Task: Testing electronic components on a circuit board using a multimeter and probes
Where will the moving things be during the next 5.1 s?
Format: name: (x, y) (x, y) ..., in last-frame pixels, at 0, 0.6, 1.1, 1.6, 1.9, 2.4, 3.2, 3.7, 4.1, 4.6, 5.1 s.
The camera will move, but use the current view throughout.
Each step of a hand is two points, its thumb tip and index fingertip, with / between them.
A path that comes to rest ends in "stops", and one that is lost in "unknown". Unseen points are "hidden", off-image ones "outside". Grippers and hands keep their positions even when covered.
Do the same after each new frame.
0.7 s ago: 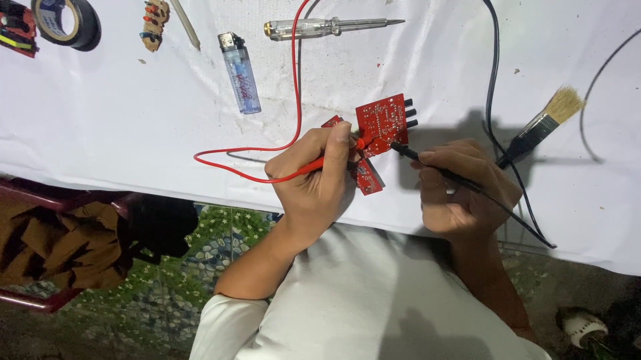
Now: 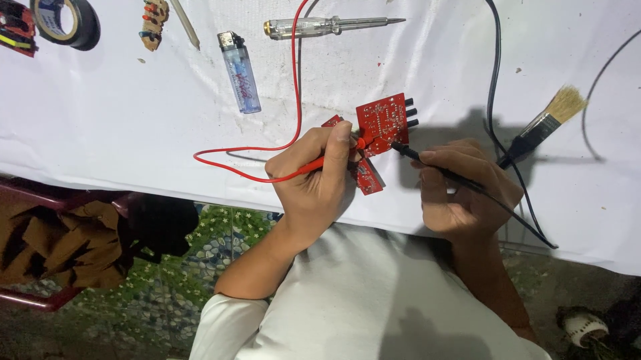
black multimeter probe: (431, 165) (430, 160) (429, 160) (429, 159) (428, 157) (427, 155) (427, 155) (425, 154) (426, 152) (429, 151) (460, 144)
left hand: (346, 126)/(359, 150) (346, 124)/(358, 146) (347, 126)/(360, 147) (346, 123)/(360, 145) (343, 123)/(357, 144) (347, 120)/(360, 140) (341, 119)/(356, 141) (344, 119)/(358, 141) (341, 115)/(356, 138) (340, 116)/(356, 136) (341, 125)/(355, 144)
right hand: (426, 162)/(426, 157) (424, 159)/(425, 152) (423, 158)/(422, 153) (425, 160)/(424, 152) (423, 158)/(424, 148) (424, 161)/(425, 145) (425, 159)/(427, 146) (418, 161)/(424, 145) (418, 158)/(424, 141) (427, 157)/(426, 149) (461, 150)/(466, 136)

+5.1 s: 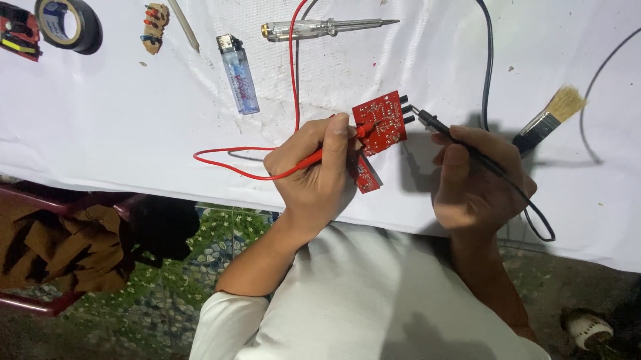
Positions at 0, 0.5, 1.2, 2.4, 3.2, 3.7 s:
red multimeter probe: (329, 150) (292, 164) (258, 179) (271, 178) (268, 164) (268, 172)
black multimeter probe: (457, 140) (435, 173) (406, 158) (466, 152) (395, 68) outside
red two-piece circuit board: (372, 138) (372, 138) (365, 125) (349, 135) (336, 103) outside
left hand: (339, 121)/(353, 139) (289, 140)/(309, 153) (257, 148)/(283, 160) (275, 145)/(299, 164) (271, 130)/(296, 157) (275, 147)/(289, 179)
right hand: (458, 146)/(462, 132) (456, 200)/(432, 176) (396, 162)/(389, 168) (462, 159)/(445, 155) (357, 131)/(377, 96) outside

